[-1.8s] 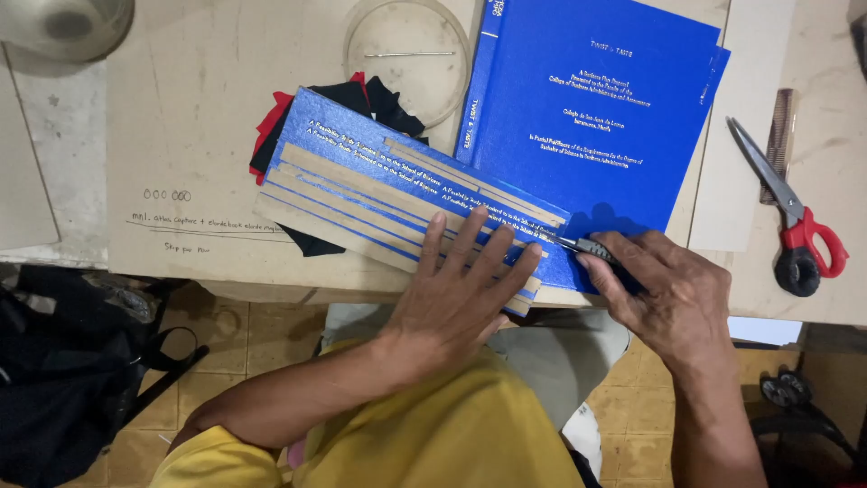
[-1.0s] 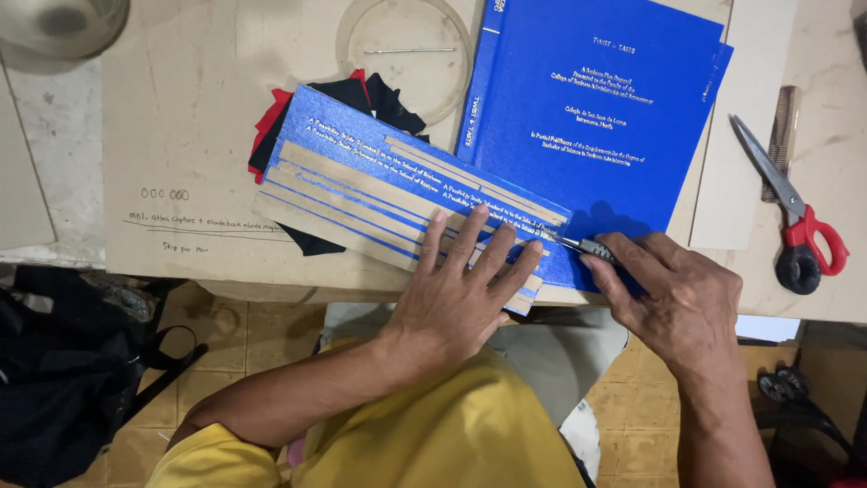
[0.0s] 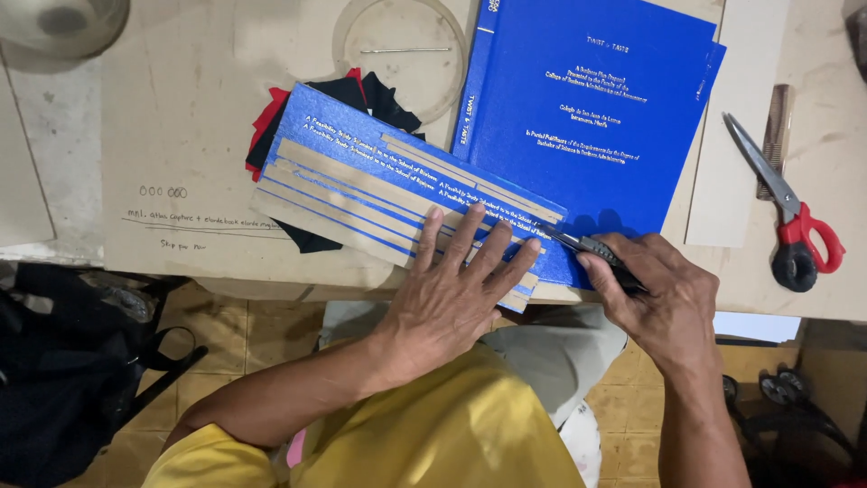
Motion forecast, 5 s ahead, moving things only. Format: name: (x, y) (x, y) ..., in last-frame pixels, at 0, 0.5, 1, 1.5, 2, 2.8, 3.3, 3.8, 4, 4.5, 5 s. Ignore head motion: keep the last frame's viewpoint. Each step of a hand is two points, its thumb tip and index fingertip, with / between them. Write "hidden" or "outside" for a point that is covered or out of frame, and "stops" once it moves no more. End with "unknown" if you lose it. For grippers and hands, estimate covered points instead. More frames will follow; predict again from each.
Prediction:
blue and tan lettered card: (404, 197) (404, 197) (404, 198) (404, 197) (404, 197) (404, 197) (403, 197) (403, 197) (402, 198) (404, 197) (415, 229)
gray utility knife: (607, 258) (605, 258) (603, 257) (604, 258) (607, 260) (601, 261) (597, 271) (608, 256) (608, 257) (608, 260) (617, 332)
left hand: (497, 313)/(534, 243) (496, 307)/(541, 238) (501, 297)/(539, 237) (494, 309)/(536, 243) (496, 314)/(536, 244) (496, 317)/(536, 240) (499, 313)/(533, 244) (498, 314)/(532, 241) (495, 303)/(532, 243) (500, 323)/(527, 240) (498, 319)/(537, 216)
right hand: (583, 260)/(597, 237) (578, 261)/(593, 238) (580, 257)/(594, 241) (578, 260)/(598, 239) (584, 267)/(597, 243) (577, 265)/(591, 244) (576, 269)/(591, 249) (584, 257)/(598, 239) (584, 257)/(600, 239) (584, 262)/(599, 242) (609, 336)/(604, 283)

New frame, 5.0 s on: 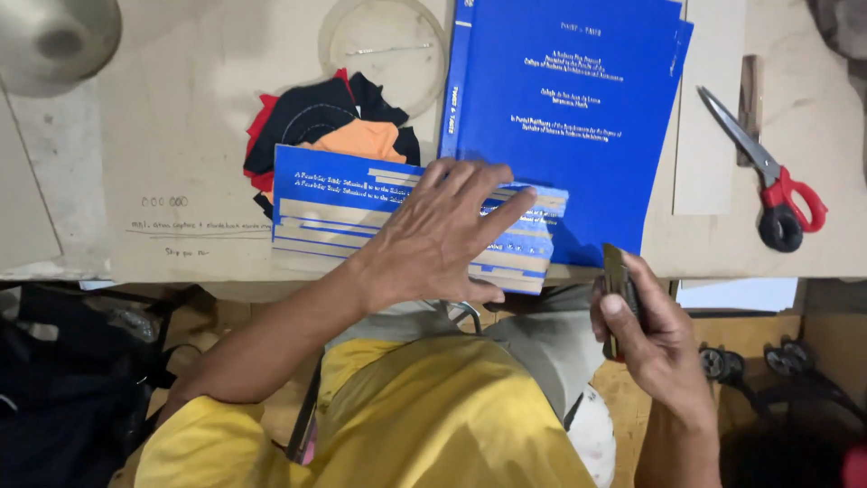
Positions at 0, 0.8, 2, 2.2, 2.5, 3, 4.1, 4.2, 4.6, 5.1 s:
gray utility knife: (616, 298) (603, 268) (600, 267) (598, 269) (599, 267) stops
right hand: (609, 303)/(600, 253) (552, 254)/(557, 232) (550, 250)/(551, 224) (549, 252)/(549, 231) (550, 251)/(551, 227) (550, 250)/(549, 226) (550, 249)/(551, 225) (552, 249)/(550, 224) (551, 252)/(549, 226) (551, 250)/(547, 218)

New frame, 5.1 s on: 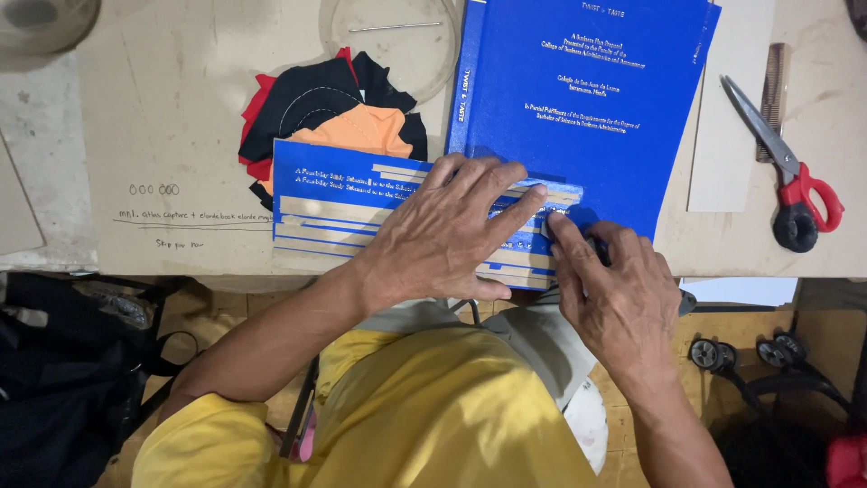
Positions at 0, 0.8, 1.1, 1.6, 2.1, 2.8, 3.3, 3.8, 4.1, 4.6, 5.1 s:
blue and tan lettered card: (420, 213) (413, 201) (411, 209) (411, 209) (411, 209) (411, 209) (412, 192) (413, 131) stops
gray utility knife: (610, 260) (609, 283) (590, 287) (586, 284) (588, 279) (678, 145) stops
long metal needle: (396, 27) (396, 27) (396, 27) (396, 27) hidden hidden hidden outside outside (856, 74) (754, 150)
left hand: (510, 296)/(538, 191) (538, 300)/(546, 176) (589, 244)/(602, 214) (587, 228)/(605, 207) (604, 209)/(605, 207) (466, 212)/(465, 213) (512, 243)/(530, 245) (625, 150)/(615, 157) (636, 124)/(627, 125) (634, 139)/(628, 145) (641, 136)/(633, 141)
right hand: (559, 248)/(556, 215) (633, 255)/(611, 223) (620, 260)/(594, 218) (613, 255)/(590, 213) (625, 248)/(591, 207) (449, 65)/(412, 38) (506, 1)/outside outside outside outside (811, 160)/(800, 146)

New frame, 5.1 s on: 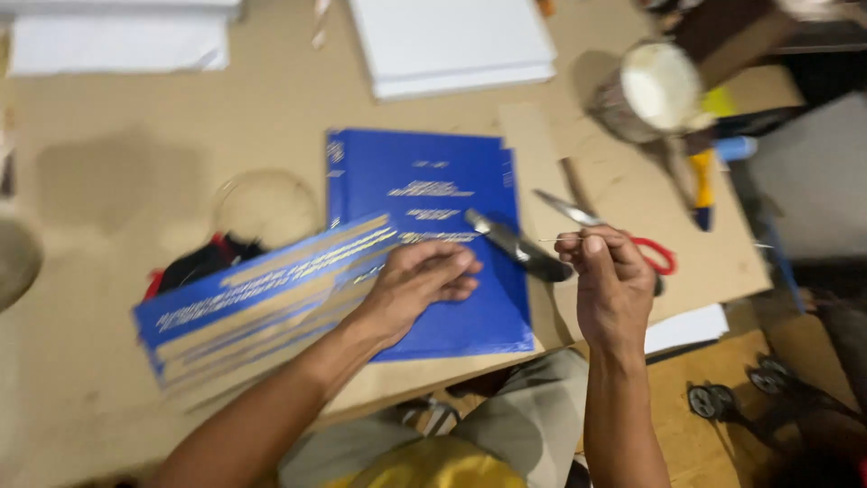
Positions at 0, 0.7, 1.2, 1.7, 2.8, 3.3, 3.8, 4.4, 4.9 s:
long metal needle: (558, 241) (625, 145) (661, 94) hidden (507, 255) (506, 254) (505, 255) (507, 254) (509, 261)
left hand: (466, 256)/(471, 257) (468, 264)/(472, 255) (464, 262)/(469, 260) (463, 257)/(467, 257) (466, 264)/(474, 256) (466, 265)/(474, 257) (466, 267)/(475, 259) (470, 269)/(475, 261) (472, 274)/(475, 265)
right hand: (595, 239)/(587, 231) (730, 132)/(727, 135) (675, 85)/(670, 84) (686, 140)/(683, 132) (518, 256)/(519, 247) (512, 257)/(517, 247) (512, 257)/(517, 248) (516, 257)/(520, 249) (520, 263)/(527, 253)

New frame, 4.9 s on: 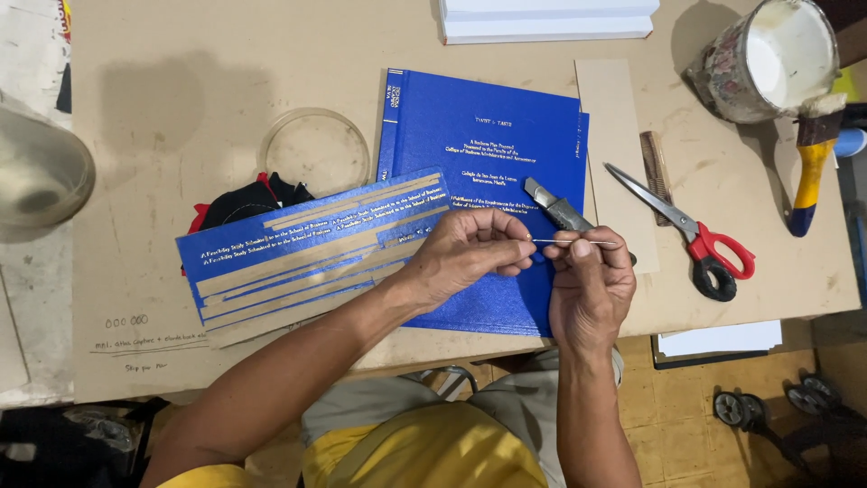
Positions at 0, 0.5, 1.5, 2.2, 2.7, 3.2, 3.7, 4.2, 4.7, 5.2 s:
blue and tan lettered card: (322, 256) (322, 256) (322, 256) (322, 256) (322, 256) (322, 256) (322, 256) (322, 256) (232, 279) (246, 266)
gray utility knife: (569, 217) (569, 217) (569, 217) (569, 217) (569, 217) (569, 217) (569, 217) (569, 217) (622, 174) (627, 179)
long metal needle: (570, 241) (570, 245) (572, 244) (572, 245) (571, 246) (574, 249) (551, 240) (554, 246) (556, 251) (559, 257)
blue book cover with gold lettering: (478, 195) (478, 195) (478, 195) (478, 195) (478, 195) (478, 195) (478, 195) (478, 195) (478, 195) (470, 230)
left hand: (527, 250)/(530, 240) (532, 255)/(530, 243) (530, 253)/(531, 243) (529, 251)/(531, 243) (529, 252)/(531, 244) (530, 253)/(530, 245) (544, 250)/(550, 231) (543, 252)/(544, 239) (415, 226)/(413, 220) (475, 324)/(455, 309)
right hand: (580, 244)/(589, 235) (573, 247)/(582, 239) (580, 247)/(591, 239) (578, 249)/(589, 241) (576, 249)/(586, 241) (576, 252)/(586, 244) (567, 250)/(570, 241) (556, 252)/(556, 246) (609, 206)/(604, 206) (573, 267)/(569, 265)

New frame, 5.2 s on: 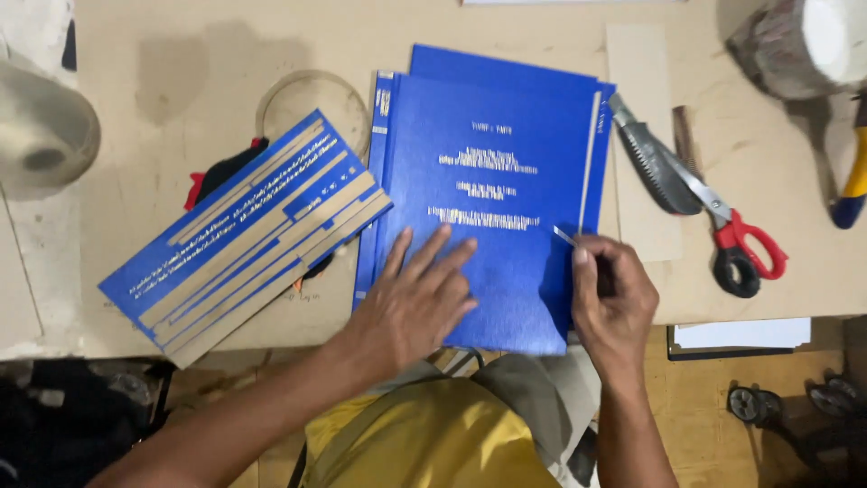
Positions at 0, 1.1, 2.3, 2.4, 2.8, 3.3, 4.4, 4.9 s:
long metal needle: (570, 240) (536, 259) (536, 259) (535, 258) (535, 259) (536, 258) (535, 258) (555, 264)
blue book cover with gold lettering: (477, 207) (474, 229) stops
left hand: (476, 305)/(457, 289) (499, 297)/(485, 296) (499, 295)/(484, 295) (499, 294)/(485, 296) (504, 289)/(493, 289) (504, 290)/(488, 288) (504, 287)/(489, 286) (498, 292)/(488, 288)
right hand: (585, 251)/(580, 249) (559, 265)/(550, 263) (558, 266)/(548, 261) (558, 266)/(548, 261) (557, 265)/(548, 261) (557, 265)/(548, 261) (555, 266)/(547, 263) (575, 272)/(567, 267)

